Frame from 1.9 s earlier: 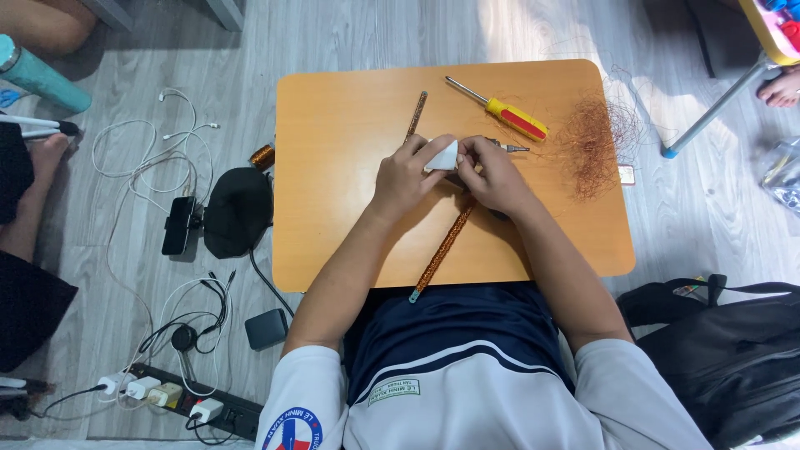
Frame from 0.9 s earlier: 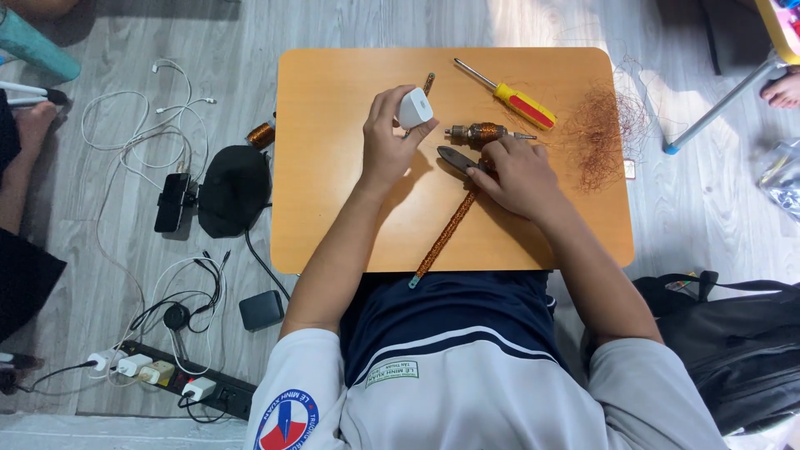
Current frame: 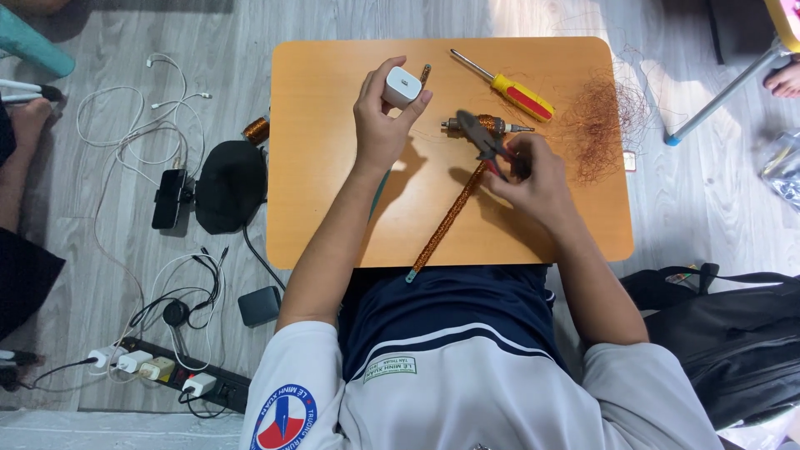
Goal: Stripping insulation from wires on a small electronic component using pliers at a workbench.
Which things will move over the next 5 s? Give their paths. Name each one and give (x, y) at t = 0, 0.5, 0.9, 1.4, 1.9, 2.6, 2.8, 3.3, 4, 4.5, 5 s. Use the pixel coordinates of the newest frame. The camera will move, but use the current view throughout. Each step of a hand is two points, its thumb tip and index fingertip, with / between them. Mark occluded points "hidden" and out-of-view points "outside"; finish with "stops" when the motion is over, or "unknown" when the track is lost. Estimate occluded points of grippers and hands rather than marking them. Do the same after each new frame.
white USB wall charger: (401, 87) (420, 87) (415, 96) (421, 100) (420, 100) (419, 101) (419, 99) (419, 99) (418, 97) (421, 94) (386, 74)
pliers with red and black handles: (489, 144) (511, 111) (473, 118) (464, 123) (465, 123) (464, 123) (467, 122) (466, 124) (465, 122) (472, 120) (448, 166)
left hand: (428, 93)/(408, 63) (446, 93)/(426, 61) (435, 103)/(417, 70) (433, 112)/(425, 72) (431, 110)/(422, 73) (427, 113)/(424, 75) (430, 115)/(426, 73) (427, 115)/(424, 72) (427, 114)/(422, 71) (425, 109)/(421, 65) (407, 83)/(378, 54)
right hand: (486, 177)/(509, 153) (491, 110)/(499, 121) (481, 142)/(491, 131) (470, 143)/(481, 133) (473, 142)/(489, 137) (474, 138)/(487, 137) (476, 139)/(490, 138) (474, 141)/(488, 139) (472, 141)/(485, 136) (478, 142)/(492, 138) (446, 180)/(455, 166)

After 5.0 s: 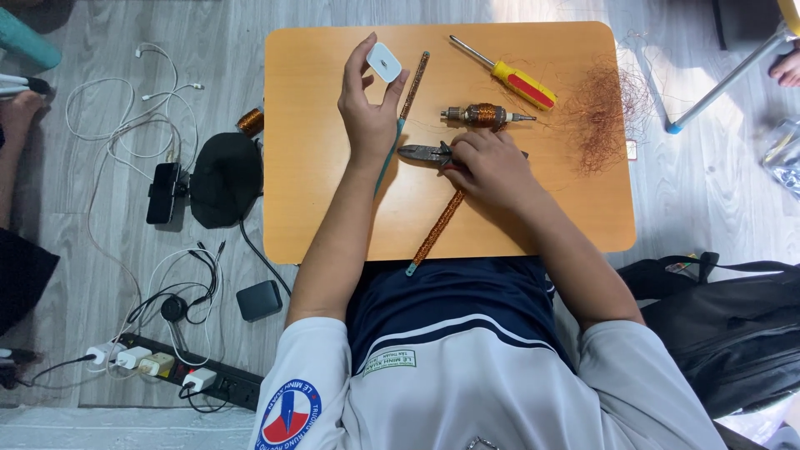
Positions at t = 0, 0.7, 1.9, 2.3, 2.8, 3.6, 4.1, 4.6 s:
white USB wall charger: (382, 63) (443, 106) (450, 108) (448, 108) (446, 104) (439, 113) stops
left hand: (405, 72)/(374, 41) (438, 114)/(452, 75) (457, 122)/(464, 94) (454, 123)/(464, 98) (442, 122)/(457, 87) (450, 120)/(437, 100) (451, 120)/(437, 102) (448, 113)/(430, 76)
right hand: (445, 172)/(454, 157) (456, 110)/(458, 107) (469, 111)/(467, 113) (465, 115)/(466, 112) (467, 109)/(467, 103) (457, 118)/(457, 118) stops

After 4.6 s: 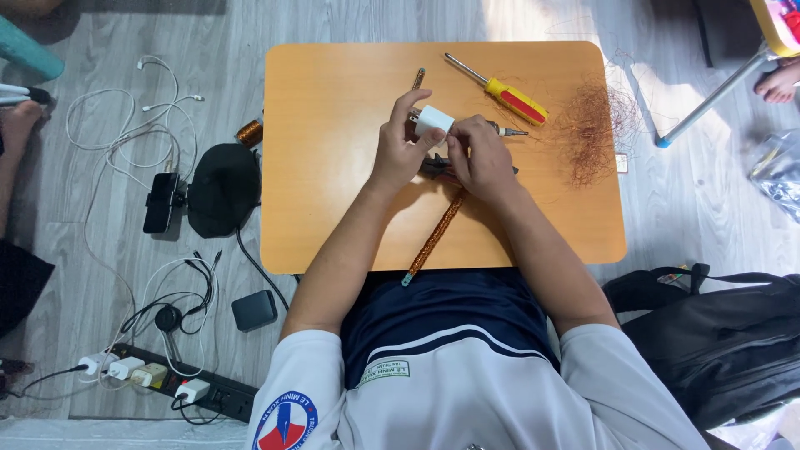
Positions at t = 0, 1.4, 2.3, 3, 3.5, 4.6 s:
left hand: (444, 128)/(426, 93) (422, 114)/(431, 125) (418, 116)/(426, 122) (418, 113)/(429, 120) (428, 128)/(432, 121) (411, 124)/(428, 120)
right hand: (452, 136)/(453, 137) (435, 142)/(441, 136) (439, 141)/(442, 136) (443, 138)/(446, 134) (443, 141)/(446, 136) (437, 145)/(442, 135)

